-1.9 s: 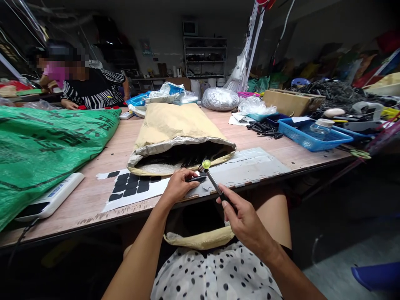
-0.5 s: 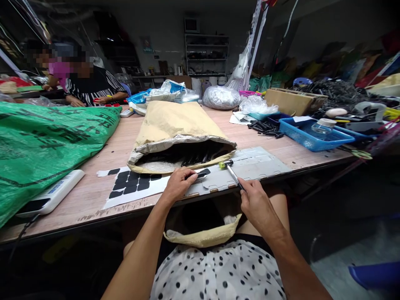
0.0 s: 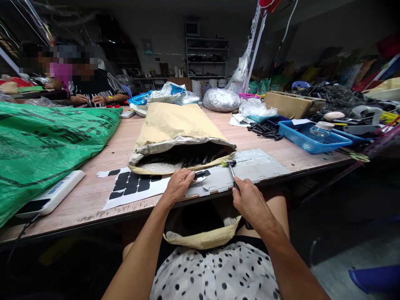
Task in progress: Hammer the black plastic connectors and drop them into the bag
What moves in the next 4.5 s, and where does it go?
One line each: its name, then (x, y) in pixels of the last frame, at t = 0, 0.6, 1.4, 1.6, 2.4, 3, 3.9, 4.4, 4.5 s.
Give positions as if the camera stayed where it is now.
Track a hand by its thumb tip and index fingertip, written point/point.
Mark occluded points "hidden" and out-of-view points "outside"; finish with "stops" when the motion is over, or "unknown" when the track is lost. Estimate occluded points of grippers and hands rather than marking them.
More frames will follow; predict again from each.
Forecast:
black plastic connector: (197, 177) (199, 178) (201, 182) (202, 184) (201, 186) (202, 191) hidden hidden hidden
black plastic connector: hidden hidden hidden hidden hidden hidden hidden (189, 174) (197, 179)
left hand: (194, 172)/(195, 183) (196, 176)/(194, 185) (198, 180)/(198, 185) (198, 181)/(198, 187) (200, 183)/(198, 190) (198, 194)/(201, 194) (186, 164)/(185, 166) (187, 176)/(187, 174) (197, 181)/(196, 178)
right hand: (236, 188)/(233, 179) (235, 186)/(233, 179) (202, 188)/(202, 181) (203, 188)/(204, 186) (201, 189)/(204, 190) (209, 185)/(208, 176) (233, 185)/(233, 173) (237, 180)/(236, 168) (233, 184)/(230, 172)

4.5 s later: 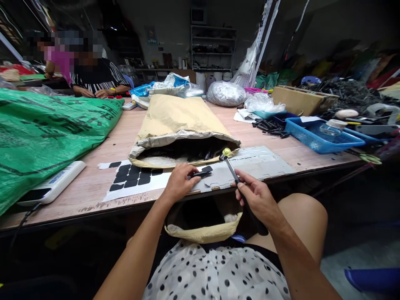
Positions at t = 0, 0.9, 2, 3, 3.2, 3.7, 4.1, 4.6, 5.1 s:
small mallet with yellow tip and black handle: (238, 182) (212, 190) (239, 182) (239, 182) (239, 183) (240, 183) (221, 189) (212, 191) (228, 185)
left hand: (198, 176)/(198, 173) (199, 178)/(199, 174) (199, 180)/(198, 175) (190, 149)/(190, 148) (189, 153)/(187, 152) (196, 172)/(194, 170) (199, 179)/(199, 174) stops
right hand: (236, 181)/(234, 168) (215, 195)/(206, 178) (240, 189)/(236, 175) (240, 188)/(236, 175) (240, 188)/(236, 175) (237, 188)/(235, 173) (226, 199)/(219, 180) (219, 201)/(210, 182) (231, 193)/(225, 176)

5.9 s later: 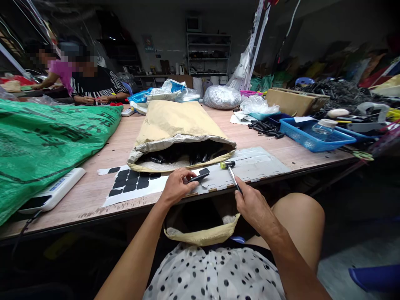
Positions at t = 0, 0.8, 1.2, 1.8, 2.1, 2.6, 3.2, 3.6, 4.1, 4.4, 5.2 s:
small mallet with yellow tip and black handle: (238, 186) (237, 185) (236, 185) (236, 184) (237, 185) (236, 183) (212, 187) (216, 188) (235, 184) (241, 183) (242, 183)
black plastic connector: hidden hidden hidden (157, 158) (194, 177) stops
left hand: (198, 184)/(198, 179) (174, 161)/(173, 163) (165, 156)/(161, 162) (165, 159)/(158, 160) (193, 179)/(192, 175) (197, 180)/(197, 176) (197, 181)/(196, 176) (197, 181)/(196, 176) (196, 182)/(196, 176) (197, 182)/(196, 176) (199, 179)/(198, 176)
right hand: (239, 191)/(234, 178) (239, 192)/(235, 177) (239, 192)/(235, 177) (238, 192)/(234, 177) (239, 192)/(235, 177) (234, 191)/(234, 173) (218, 200)/(209, 181) (221, 201)/(212, 181) (238, 192)/(233, 175) (241, 191)/(242, 176) (243, 191)/(239, 177)

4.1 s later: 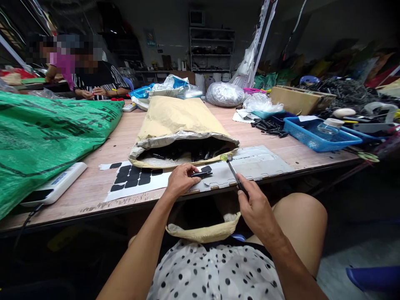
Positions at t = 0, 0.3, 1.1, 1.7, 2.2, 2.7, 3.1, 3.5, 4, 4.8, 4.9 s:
small mallet with yellow tip and black handle: (238, 182) (244, 181) (244, 181) (244, 181) (244, 182) (244, 181) (245, 181) (245, 181) (218, 190) (222, 186) (228, 185)
black plastic connector: hidden hidden hidden hidden hidden hidden (191, 165) (198, 174) stops
left hand: (198, 179)/(198, 173) (199, 179)/(198, 173) (201, 177)/(200, 173) (209, 227)/(210, 230) (161, 154)/(156, 154) (161, 156)/(153, 156) (191, 167)/(190, 164) (200, 177)/(199, 174) stops
right hand: (241, 191)/(236, 173) (244, 189)/(244, 174) (245, 190)/(242, 175) (245, 188)/(241, 174) (245, 188)/(241, 175) (245, 188)/(241, 174) (245, 188)/(242, 175) (243, 188)/(243, 175) (224, 202)/(216, 183) (226, 197)/(220, 181) (231, 195)/(226, 178)

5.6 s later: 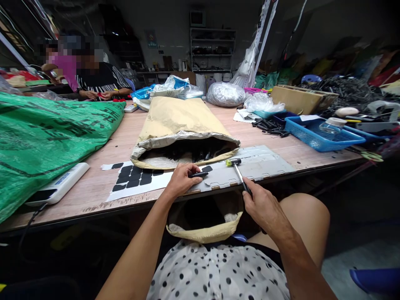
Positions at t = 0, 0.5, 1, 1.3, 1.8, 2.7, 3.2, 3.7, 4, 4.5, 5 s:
small mallet with yellow tip and black handle: (243, 182) (243, 183) (243, 183) (243, 183) (243, 182) (218, 189) (220, 186) (235, 183) (241, 183) stops
black plastic connector: (199, 174) (213, 213) hidden hidden hidden hidden hidden hidden hidden hidden hidden
black plastic connector: hidden hidden hidden hidden (192, 168) (198, 174) (200, 173) (202, 174) (201, 174) (200, 174) (213, 218)
left hand: (200, 179)/(200, 174) (213, 216)/(215, 212) (201, 175)/(200, 177) (177, 149)/(173, 154) (194, 170)/(192, 168) (200, 177)/(199, 172) (199, 177)/(199, 173) (199, 178)/(199, 172) (200, 178)/(200, 174) (201, 179)/(200, 174) (209, 224)/(213, 219)
right hand: (247, 192)/(243, 179) (247, 192)/(243, 179) (247, 192)/(243, 179) (247, 192)/(242, 179) (246, 191)/(243, 179) (224, 200)/(217, 183) (224, 199)/(218, 181) (236, 192)/(233, 176) (243, 192)/(240, 177) stops

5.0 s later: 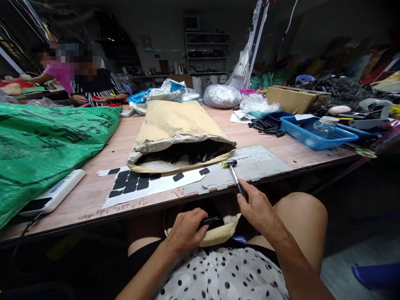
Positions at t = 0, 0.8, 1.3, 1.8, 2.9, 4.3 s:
small mallet with yellow tip and black handle: (238, 183) (238, 183) (238, 184) (221, 187) (233, 183) (236, 185)
left hand: (207, 227)/(211, 221) (201, 153)/(194, 156) (196, 179)/(193, 176) (195, 181)/(195, 176) (195, 180)/(195, 176) (194, 159)/(193, 165)
right hand: (240, 193)/(236, 179) (240, 193)/(237, 179) (236, 193)/(236, 178) (225, 197)/(220, 180) (237, 192)/(231, 178) (239, 194)/(232, 180)

